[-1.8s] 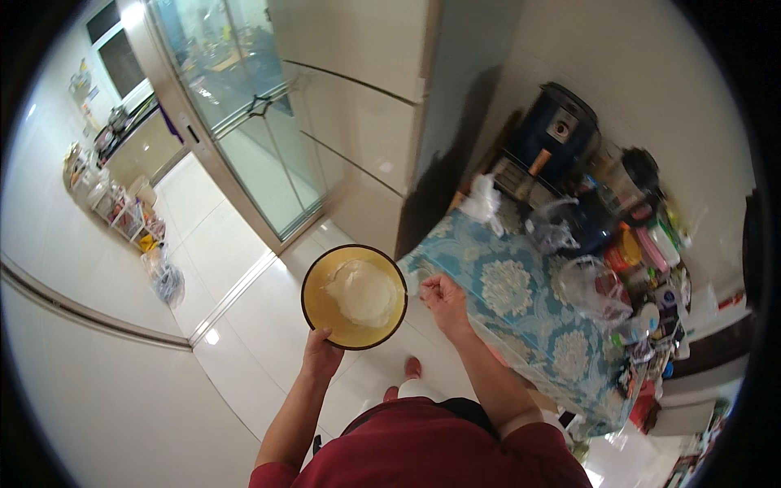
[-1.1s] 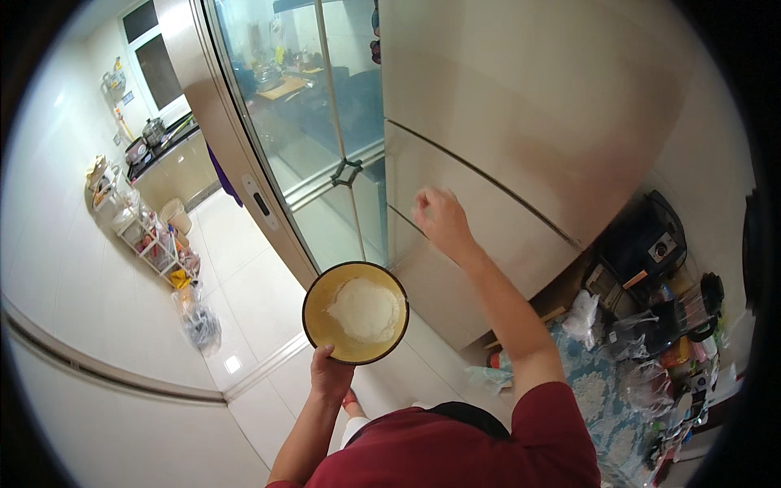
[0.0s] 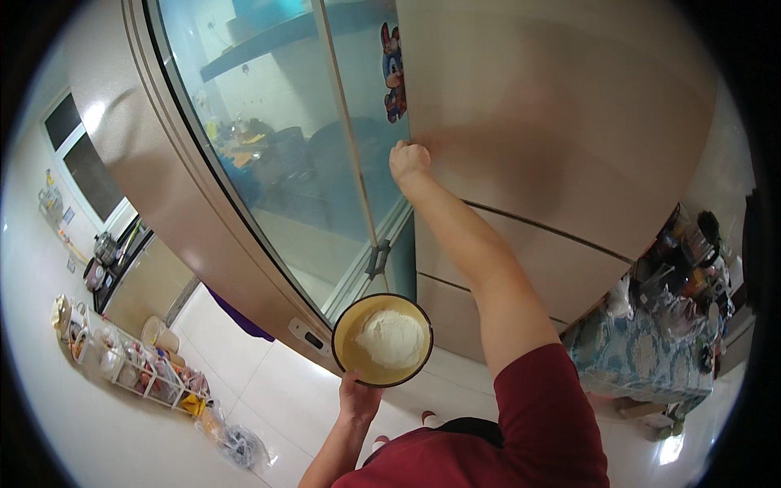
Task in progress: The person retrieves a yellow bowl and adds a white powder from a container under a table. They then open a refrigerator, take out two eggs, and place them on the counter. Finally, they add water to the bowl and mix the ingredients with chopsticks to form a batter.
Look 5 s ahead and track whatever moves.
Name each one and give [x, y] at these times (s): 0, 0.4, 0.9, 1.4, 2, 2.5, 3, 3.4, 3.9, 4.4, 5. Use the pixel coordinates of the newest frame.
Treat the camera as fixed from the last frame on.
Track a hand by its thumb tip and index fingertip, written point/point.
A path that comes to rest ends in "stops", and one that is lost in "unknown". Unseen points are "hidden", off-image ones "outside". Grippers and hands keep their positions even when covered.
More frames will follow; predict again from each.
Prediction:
yellow bowl with dark rim: [382, 340] [366, 345] [385, 364] [441, 339] [497, 278] [484, 224] [468, 211] [467, 215] [462, 211] [460, 208] [469, 216]
beige upper refrigerator door: [549, 110] [542, 128] [629, 249] [724, 314] [718, 315] [721, 261] stops
clear plastic egg drawer: hidden hidden [546, 137] [546, 137] [546, 137] [546, 137] [543, 138] [544, 141] [546, 154] [543, 164] [543, 164]
left hand: [359, 371]/[369, 349] [336, 370]/[349, 352] [350, 379]/[369, 366] [401, 355]/[421, 337] [459, 293]/[473, 280] [446, 232]/[463, 223] [435, 222]/[447, 214] [436, 225]/[447, 218] [431, 221]/[443, 214] [428, 216]/[441, 210] [435, 222]/[449, 218]
right hand: [402, 164]/[404, 155] [389, 215]/[388, 199] [556, 463]/[572, 448] [655, 478]/[657, 460] [647, 485]/[644, 481] [536, 338]/[537, 336] [556, 124]/[553, 127] [561, 118]/[554, 120] [567, 134]/[561, 134] [552, 147]/[546, 149] [586, 151]/[591, 147]

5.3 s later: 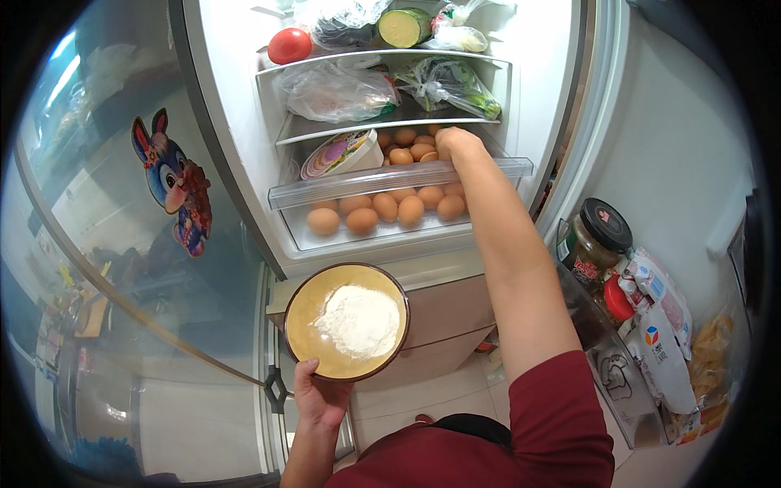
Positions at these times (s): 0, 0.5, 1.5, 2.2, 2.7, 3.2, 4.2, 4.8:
yellow bowl with dark rim: [347, 322] [356, 324] [357, 324] [357, 328] [353, 327] [337, 323] [337, 309] [345, 305]
clear plastic egg drawer: [399, 195] [399, 195] [399, 195] [399, 195] [399, 195] [399, 195] [396, 181] [390, 160]
pair of brown eggs: hidden hidden hidden hidden [423, 126] [426, 227] [404, 199] [395, 168]
left hand: [316, 360]/[326, 331] [322, 361]/[332, 331] [325, 362]/[335, 334] [326, 366]/[335, 337] [319, 366]/[329, 335] [305, 364]/[314, 329] [305, 349]/[315, 318] [315, 344]/[322, 313]
right hand: [443, 159]/[442, 148] [454, 160]/[451, 148] [445, 158]/[443, 147] [442, 155]/[441, 142] [395, 123]/[406, 118] [424, 200]/[417, 204] [398, 183]/[404, 179] [384, 148]/[393, 149]

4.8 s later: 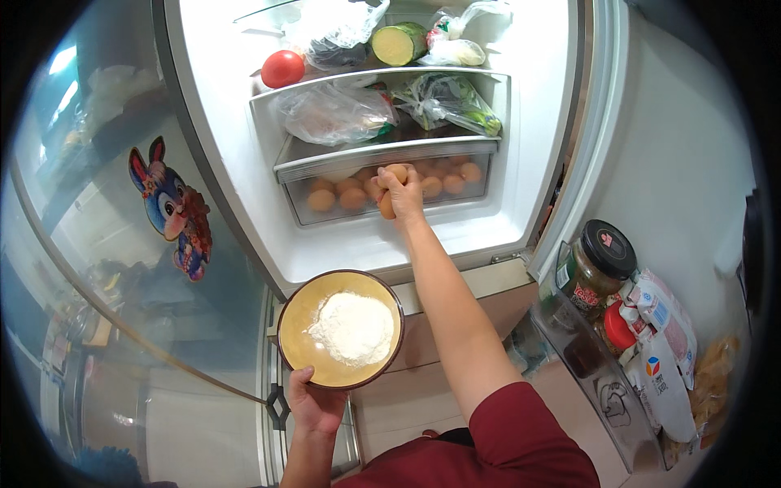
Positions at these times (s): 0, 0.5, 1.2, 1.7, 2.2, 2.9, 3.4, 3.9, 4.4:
yellow bowl with dark rim: [340, 329] [348, 337] [404, 404] outside outside outside outside outside outside
beige upper refrigerator door: [665, 250] [665, 250] [665, 250] [665, 250] [665, 250] [668, 242] [650, 231] [652, 226] [640, 251]
pair of brown eggs: [392, 189] [402, 213] [504, 368] [564, 474] outside [667, 452] [671, 425] [665, 437] outside
left hand: [310, 368]/[319, 337] [319, 375]/[329, 343] [369, 446]/[379, 404] outside outside outside outside outside outside
right hand: [380, 170]/[390, 170] [402, 190]/[401, 187] [515, 350]/[504, 335] [572, 463]/[562, 450] outside/[642, 466] [690, 442]/[688, 423] [691, 412]/[687, 394] [684, 426]/[683, 400] outside/[621, 476]

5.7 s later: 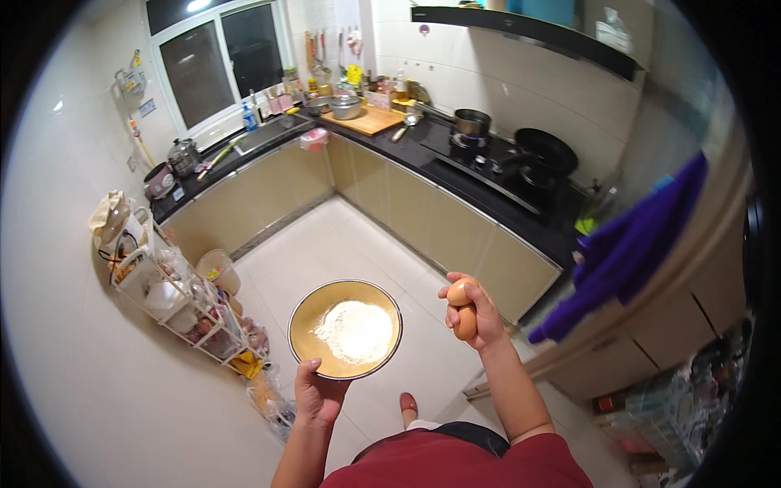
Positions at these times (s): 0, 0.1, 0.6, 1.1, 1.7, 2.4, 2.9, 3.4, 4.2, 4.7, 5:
yellow bowl with dark rim: [345, 329] [328, 300] [291, 225] [298, 170] [309, 131] [342, 114] [356, 110] stops
pair of brown eggs: [463, 309] [435, 273] [362, 204] [345, 161] [341, 122] [387, 129] hidden hidden [401, 124] stops
steel ladle with cream handle: [406, 126] [406, 126] [406, 126] [406, 126] [406, 126] [406, 126] [406, 126] [406, 126] [407, 126] [413, 122] [384, 122]
left hand: [320, 361]/[329, 332] [305, 329]/[312, 309] [273, 245]/[279, 236] [281, 181]/[288, 180] [296, 134]/[301, 137] [327, 113]/[334, 118] [343, 109]/[349, 114] stops
right hand: [470, 280]/[452, 274] [442, 251]/[426, 251] [366, 193]/[356, 200] [354, 157]/[343, 161] [351, 120]/[339, 124] [392, 126]/[395, 134] [400, 131]/[407, 133] [403, 130]/[409, 131] [401, 135]/[409, 133] [410, 133]/[413, 132] [383, 132]/[386, 131]

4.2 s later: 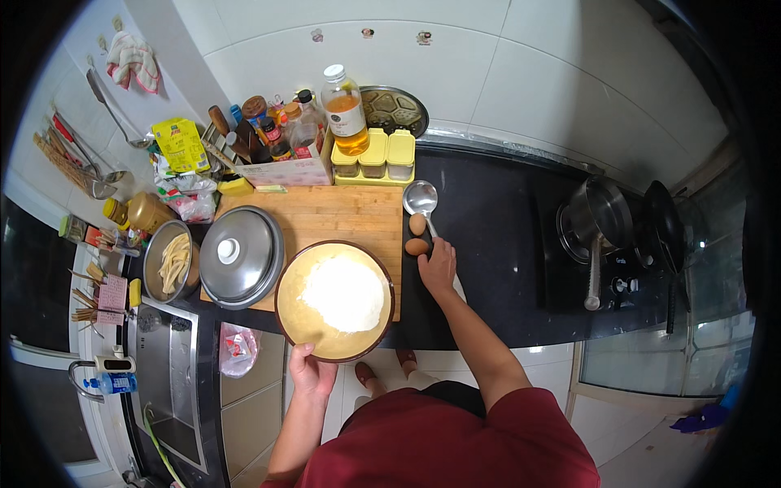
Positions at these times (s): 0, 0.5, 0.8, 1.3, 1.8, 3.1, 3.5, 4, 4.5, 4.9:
yellow bowl with dark rim: [334, 301] [327, 301] [324, 299] [311, 314] [303, 326] [157, 393] [146, 375] [148, 363] [152, 358] [154, 358]
steel ladle with cream handle: [432, 232] [440, 216] [368, 247] [353, 237] [356, 244] [341, 259] stops
left hand: [310, 344]/[313, 313] [303, 347]/[307, 315] [301, 345]/[305, 313] [294, 361]/[296, 329] [293, 373]/[289, 341] [166, 419]/[163, 403] [156, 399]/[152, 388] [155, 385]/[154, 374] [156, 380]/[157, 370] unknown
right hand: [425, 253]/[435, 239] [449, 247]/[454, 240] [388, 275]/[391, 268] [369, 266]/[372, 255] [385, 277]/[386, 260] [185, 358]/[182, 346] [155, 331]/[155, 320] [142, 318]/[144, 306] stops

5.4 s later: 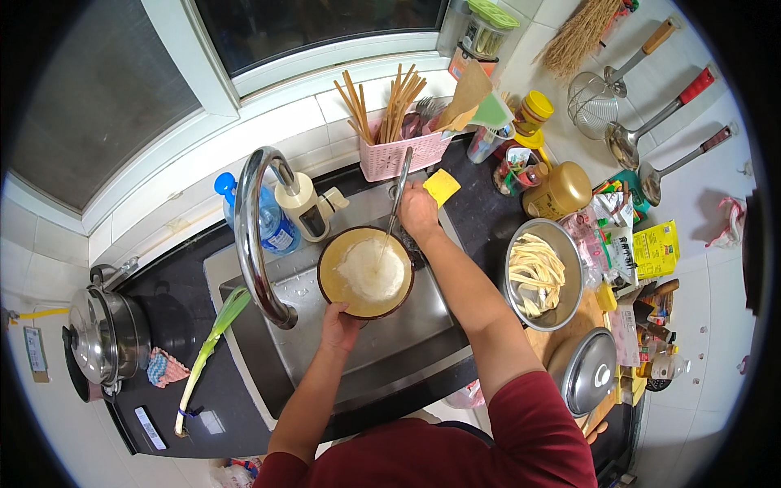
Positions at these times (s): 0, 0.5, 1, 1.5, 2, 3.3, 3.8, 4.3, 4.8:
left hand: [346, 303]/[350, 283] [344, 306]/[348, 285] [345, 306]/[347, 286] [342, 308]/[345, 287] [340, 310]/[342, 289] stops
right hand: [399, 206]/[406, 191] [399, 206]/[406, 191] [397, 206]/[405, 191] [396, 207]/[407, 192] [397, 197]/[410, 189] [401, 190]/[410, 188] stops

